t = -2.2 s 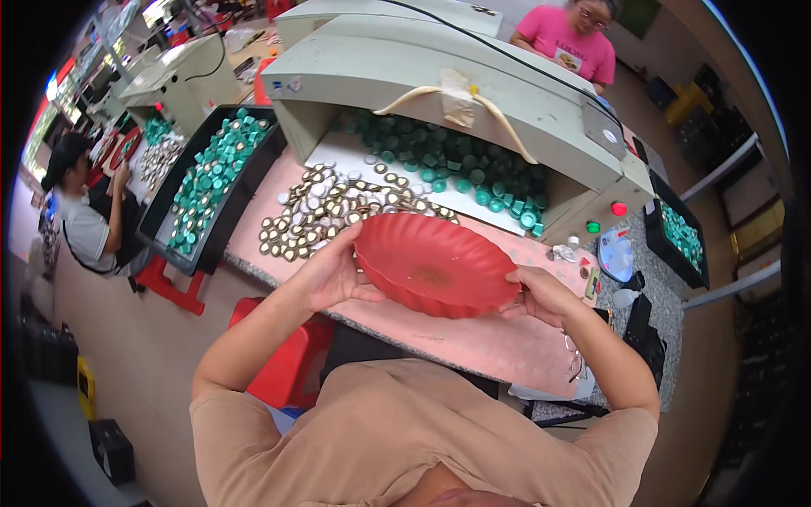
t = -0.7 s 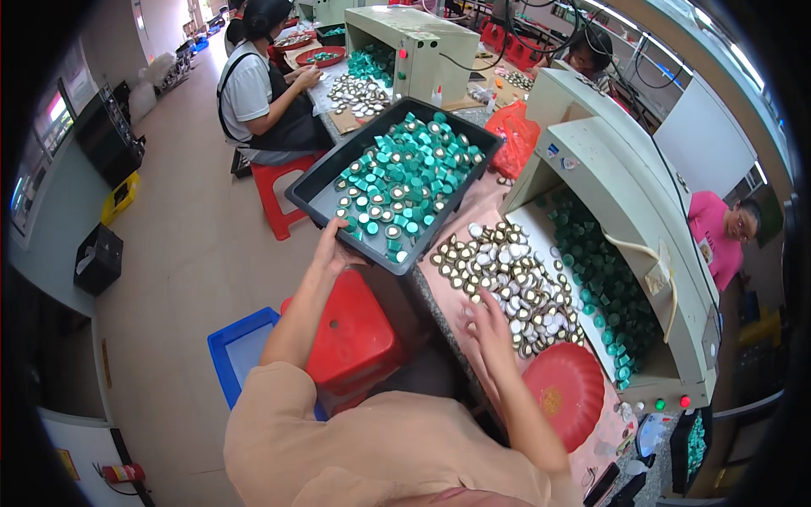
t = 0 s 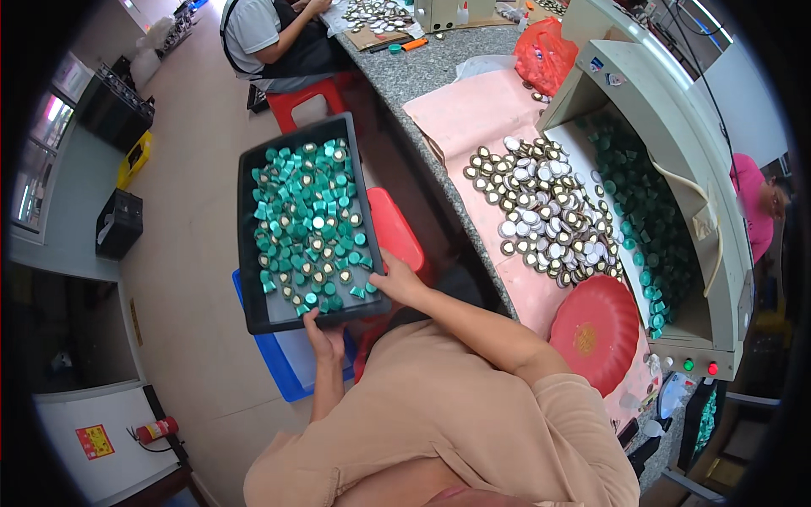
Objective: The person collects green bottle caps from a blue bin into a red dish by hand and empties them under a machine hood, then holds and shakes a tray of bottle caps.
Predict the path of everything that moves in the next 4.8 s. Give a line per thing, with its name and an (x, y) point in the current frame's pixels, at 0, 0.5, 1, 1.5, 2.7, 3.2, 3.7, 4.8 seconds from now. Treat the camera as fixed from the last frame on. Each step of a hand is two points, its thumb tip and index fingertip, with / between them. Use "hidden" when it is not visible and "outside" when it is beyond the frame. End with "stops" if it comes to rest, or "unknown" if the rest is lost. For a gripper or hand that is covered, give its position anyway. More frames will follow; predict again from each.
black tray of green bottle caps: (310, 223) (346, 242) (356, 240) stops
left hand: (313, 309)/(320, 292) (377, 313)/(395, 322) (316, 274)/(305, 276) (310, 276)/(297, 281) (312, 279)/(300, 284) stops
right hand: (371, 275)/(371, 244) (415, 274)/(421, 245) (432, 277)/(432, 248) (429, 279)/(430, 248) unknown

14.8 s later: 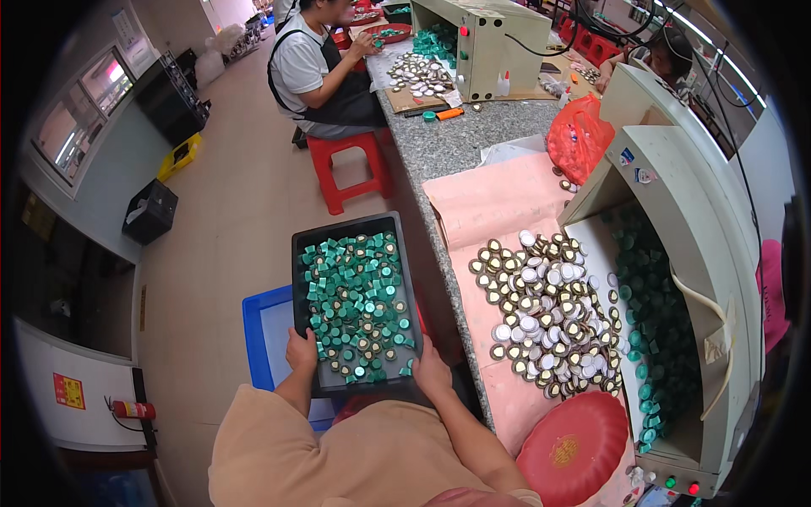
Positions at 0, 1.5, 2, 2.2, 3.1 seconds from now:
left hand: (309, 329)/(296, 331) (309, 330)/(297, 331) (310, 329)/(298, 331) (308, 327)/(297, 329) (333, 343)/(322, 346)
right hand: (415, 360)/(428, 335) (414, 355)/(429, 331) (393, 319)/(381, 303) outside outside

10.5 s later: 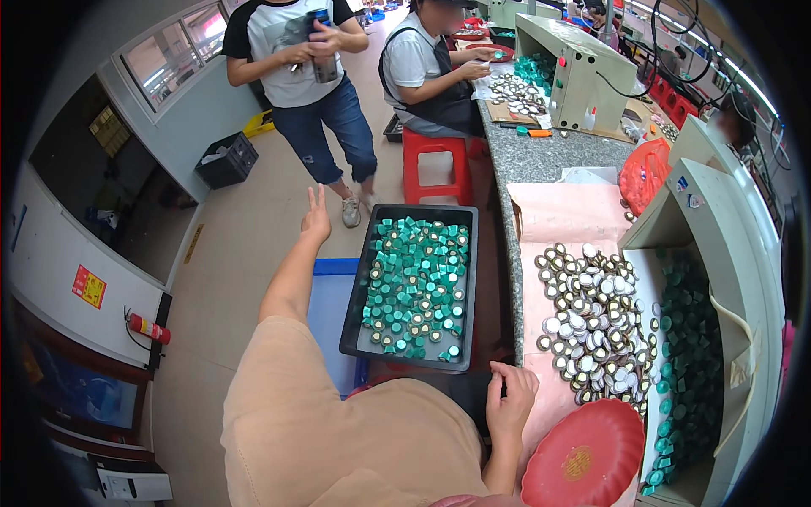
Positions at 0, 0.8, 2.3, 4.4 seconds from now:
left hand: (316, 220)/(323, 183) (366, 286)/(354, 262) (367, 286)/(357, 273) (366, 285)/(356, 277)

